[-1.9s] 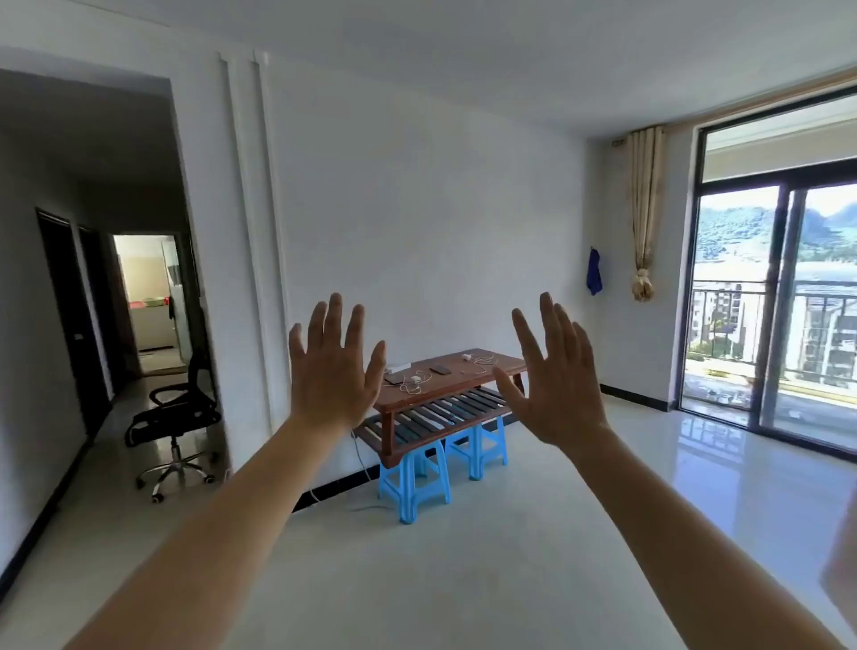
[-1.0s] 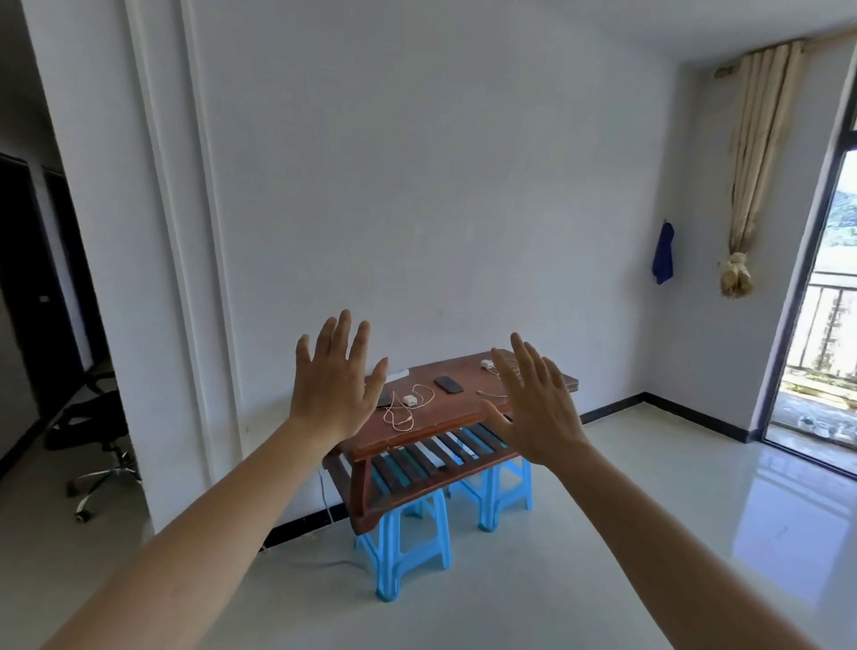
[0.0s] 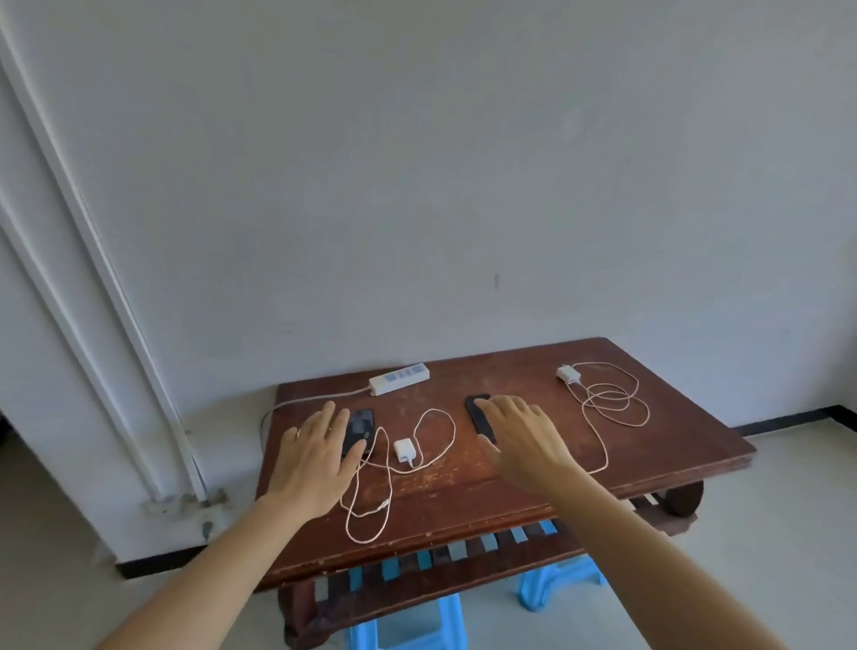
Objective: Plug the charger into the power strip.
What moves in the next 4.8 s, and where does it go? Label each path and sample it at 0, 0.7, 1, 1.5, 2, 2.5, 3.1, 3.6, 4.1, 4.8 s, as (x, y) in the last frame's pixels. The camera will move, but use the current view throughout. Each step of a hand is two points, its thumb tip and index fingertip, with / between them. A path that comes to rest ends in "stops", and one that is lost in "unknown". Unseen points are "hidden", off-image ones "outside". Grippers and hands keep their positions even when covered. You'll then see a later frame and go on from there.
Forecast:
white charger adapter: (404, 450) (404, 450) (405, 448) (415, 432) (421, 378) (396, 369) stops
white charging cable: (375, 482) (375, 482) (375, 482) (375, 482) (379, 453) (380, 464) (380, 476) (382, 478) (385, 491) (380, 473)
left hand: (360, 438)/(342, 407) (376, 478)/(364, 464) (372, 471)/(360, 465) (368, 452)/(363, 454) (374, 401)/(372, 393) (372, 405)/(376, 385) (374, 406)/(377, 385) (372, 405)/(377, 385) (370, 406)/(376, 386) (339, 400)/(339, 390)
right hand: (478, 434)/(478, 396) (418, 435)/(410, 426) (404, 456)/(404, 438) (411, 439)/(422, 423) (418, 381)/(428, 376) (396, 367)/(400, 365) (396, 376)/(398, 372) (386, 365)/(394, 370) (383, 370)/(388, 371) (382, 362)/(391, 351)

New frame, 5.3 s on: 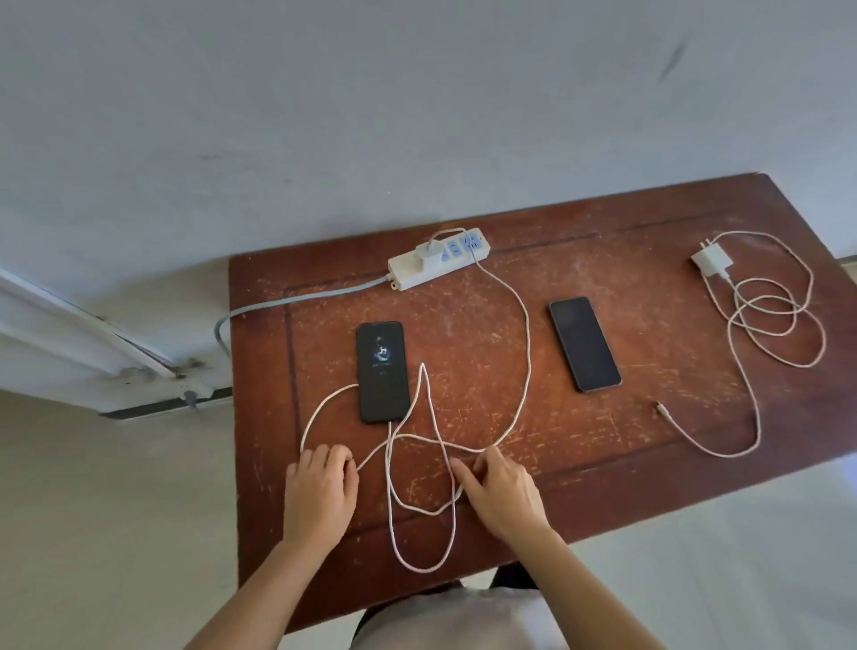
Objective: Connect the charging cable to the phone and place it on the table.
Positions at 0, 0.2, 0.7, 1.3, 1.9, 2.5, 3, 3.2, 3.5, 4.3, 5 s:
black phone with dark case: (382, 371) (382, 371) (382, 371) (382, 371) (383, 373) (304, 299) (380, 266) (418, 304) (435, 333) (447, 367) (456, 380)
white charging cable: (426, 442) (429, 444) (456, 499) (530, 496) (504, 486) (504, 443) (555, 510) (542, 519) (532, 531) (528, 556) (542, 568)
left hand: (350, 475)/(349, 473) (358, 484)/(353, 492) (399, 554)/(396, 566) (384, 429)/(349, 418) (413, 396)/(350, 380) (366, 297)/(346, 292) (299, 254)/(369, 230) (349, 296)/(421, 264) (377, 315)/(454, 289) (400, 349)/(453, 313) (401, 345)/(469, 313)
right hand: (453, 462)/(479, 475) (456, 477)/(475, 483) (524, 441)/(524, 441) (641, 384)/(637, 374) (543, 364)/(535, 359) (686, 184)/(669, 166) (566, 371)/(533, 384) (548, 439)/(518, 422) (551, 481)/(510, 470) (538, 520)/(507, 550) (552, 525)/(520, 569)

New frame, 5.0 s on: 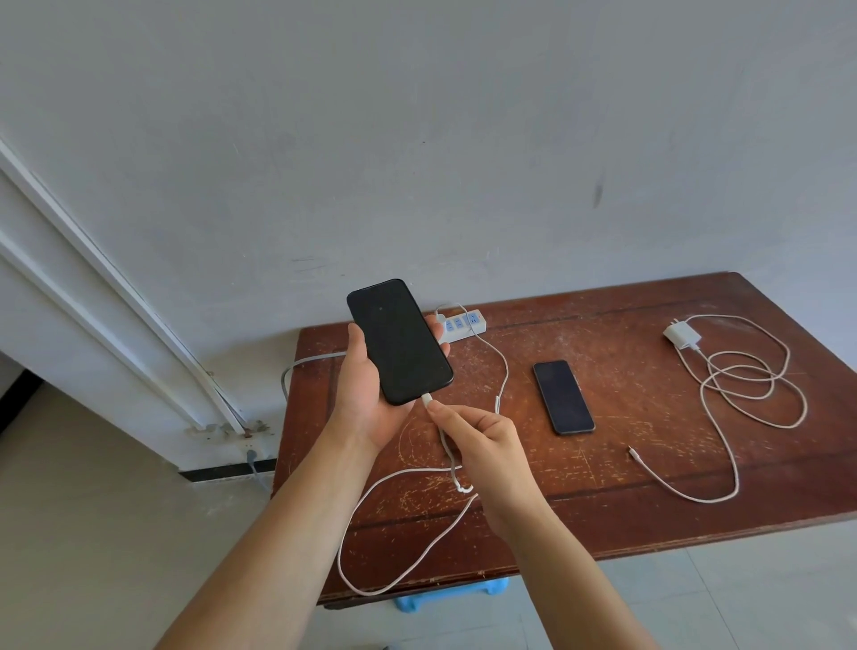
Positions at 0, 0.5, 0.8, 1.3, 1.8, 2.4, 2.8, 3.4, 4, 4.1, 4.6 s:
black phone with dark case: (399, 340) (405, 340) (409, 342) (405, 344) (381, 357) (378, 383) (383, 404) (379, 418) stops
white charging cable: (455, 480) (456, 485) (460, 486) (452, 486) (422, 484) (420, 491) (431, 493) (426, 513) (460, 461) stops
left hand: (368, 316)/(413, 312) (368, 318)/(421, 315) (373, 319)/(421, 316) (367, 326)/(415, 326) (350, 336)/(384, 335) (358, 370)/(387, 368) (370, 392)/(387, 392) (362, 404)/(373, 410) (359, 408)/(368, 417) (356, 405)/(357, 415) (442, 394)/(436, 380)
right hand: (431, 400)/(414, 428) (433, 399)/(416, 430) (459, 384)/(433, 400) (451, 387)/(431, 405) (415, 391)/(397, 406) (402, 406)/(392, 422) (410, 424)/(404, 423) (410, 443)/(400, 437) (415, 440)/(407, 431) (418, 434)/(411, 421) (532, 437)/(544, 418)

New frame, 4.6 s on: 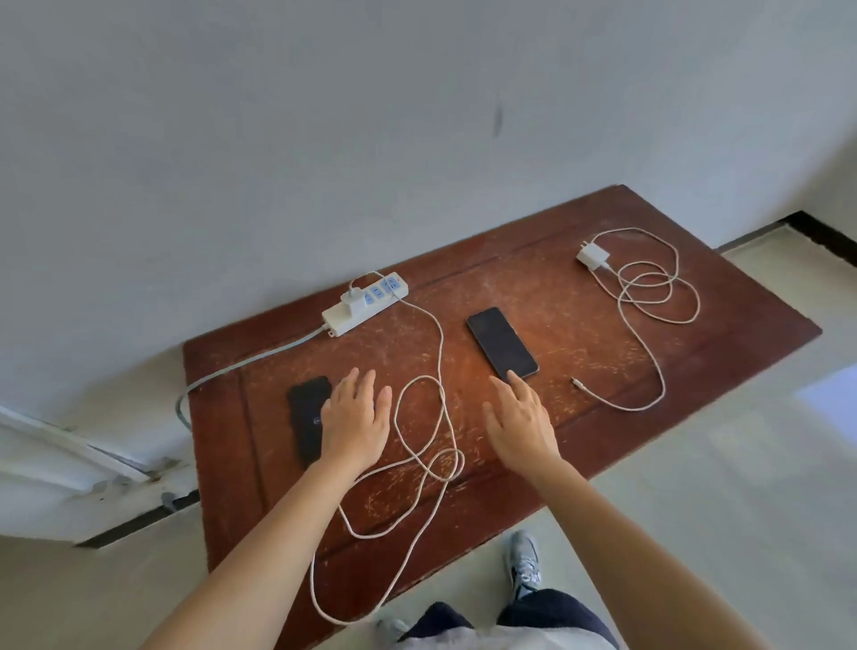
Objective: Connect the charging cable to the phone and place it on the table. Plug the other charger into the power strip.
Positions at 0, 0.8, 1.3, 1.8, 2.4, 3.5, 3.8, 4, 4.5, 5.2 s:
white charger adapter: (592, 256) (592, 256) (592, 256) (603, 247) (549, 288) (412, 281) (402, 280) (400, 280) (390, 276) (387, 282)
white charging cable: (643, 291) (643, 291) (643, 291) (653, 278) (654, 279) (618, 280) (612, 273) (607, 268) (573, 246) (605, 290)
left hand: (384, 385)/(371, 369) (616, 331)/(584, 313) (564, 304)/(538, 296) (550, 295)/(531, 291) (478, 346)/(448, 322) (397, 341)/(384, 323) (413, 345)/(384, 324) stops
right hand: (489, 402)/(494, 377) (690, 351)/(692, 327) (598, 261)/(599, 231) (602, 255)/(606, 236) (549, 303)/(547, 272) (420, 290)/(410, 268) (413, 284)/(400, 268) (411, 284)/(391, 270) (394, 284)/(379, 271) (394, 290)/(372, 276)

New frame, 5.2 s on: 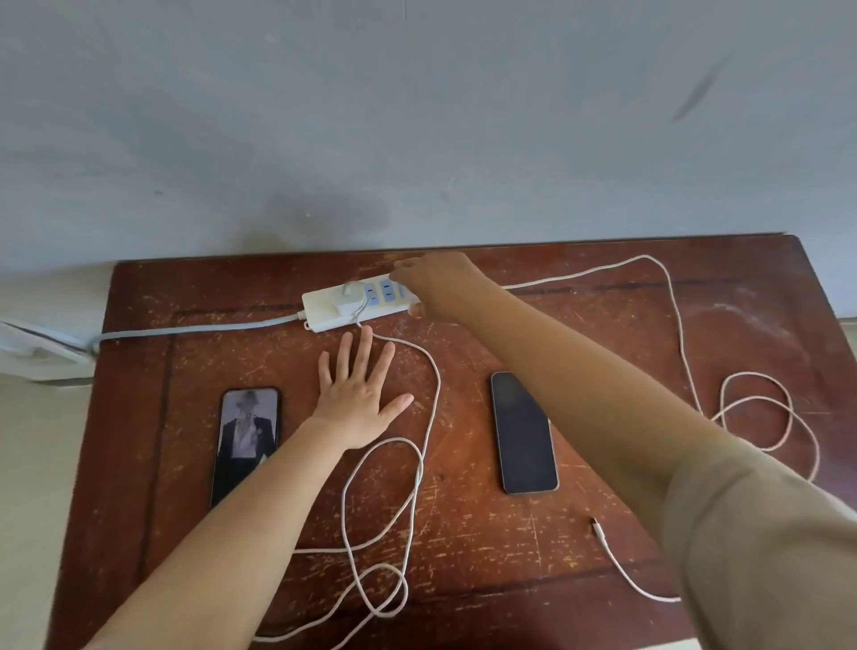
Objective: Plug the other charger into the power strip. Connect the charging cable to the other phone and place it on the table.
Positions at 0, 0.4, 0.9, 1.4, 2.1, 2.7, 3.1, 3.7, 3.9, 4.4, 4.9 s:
black phone with light rim: (524, 432) (524, 432) (532, 432) (528, 417) (673, 473) (639, 420) (633, 418) (647, 434) (653, 438) (664, 429) (663, 430)
white charging cable: (696, 395) (734, 415) (734, 415) (733, 416) (810, 461) (837, 484) outside outside stops
left hand: (409, 392)/(387, 341) (442, 393)/(428, 343) (549, 445)/(488, 393) (566, 434)/(488, 400) (742, 484)/(667, 419) (602, 404)/(661, 385) (575, 395)/(654, 371) (621, 396)/(672, 374) (614, 395)/(679, 383) (622, 382)/(698, 387) (618, 380)/(688, 386)
right hand: (412, 308)/(390, 272) (527, 329)/(542, 276) (600, 542)/(621, 494) (661, 534)/(651, 497) (796, 520)/(790, 509) (818, 575)/(790, 558) (839, 626)/(778, 622) (804, 607)/(772, 631) (799, 603)/(764, 632) (785, 603)/(744, 620) (763, 584)/(730, 609)

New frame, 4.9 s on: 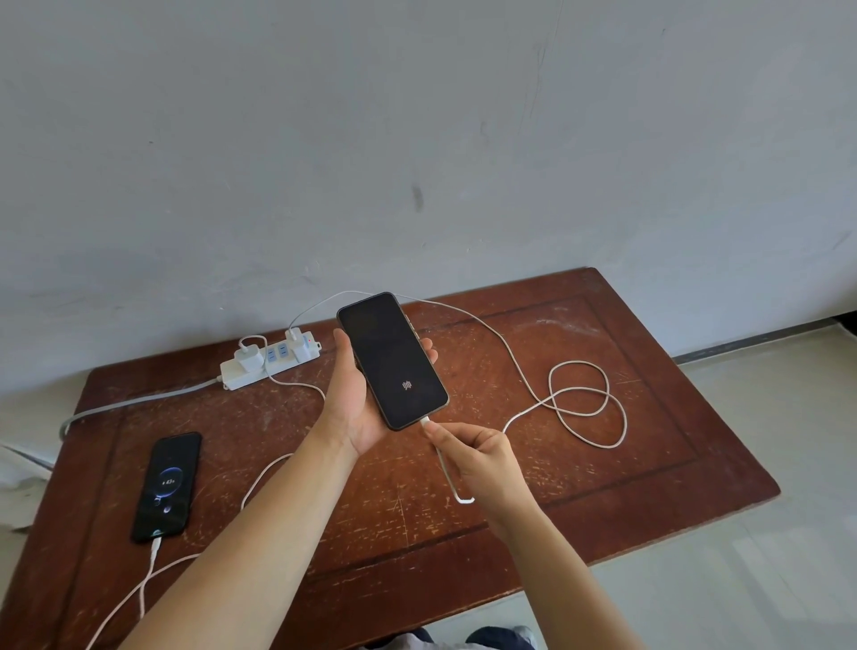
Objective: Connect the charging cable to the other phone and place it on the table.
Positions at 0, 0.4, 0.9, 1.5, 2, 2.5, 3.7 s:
black phone with light rim: (392, 360) (397, 363) (404, 370) (410, 377) (401, 419) (434, 417) (448, 417)
left hand: (343, 329)/(408, 334) (350, 327)/(405, 333) (361, 332)/(410, 338) (370, 354)/(412, 348) (374, 402)/(400, 400) (415, 402)/(426, 402) (422, 423)/(413, 422)
right hand: (427, 420)/(422, 447) (456, 400)/(432, 413) (456, 411)/(437, 423) (462, 415)/(445, 436) (466, 525)/(447, 503) (542, 487)/(541, 487) (474, 421)/(491, 395)

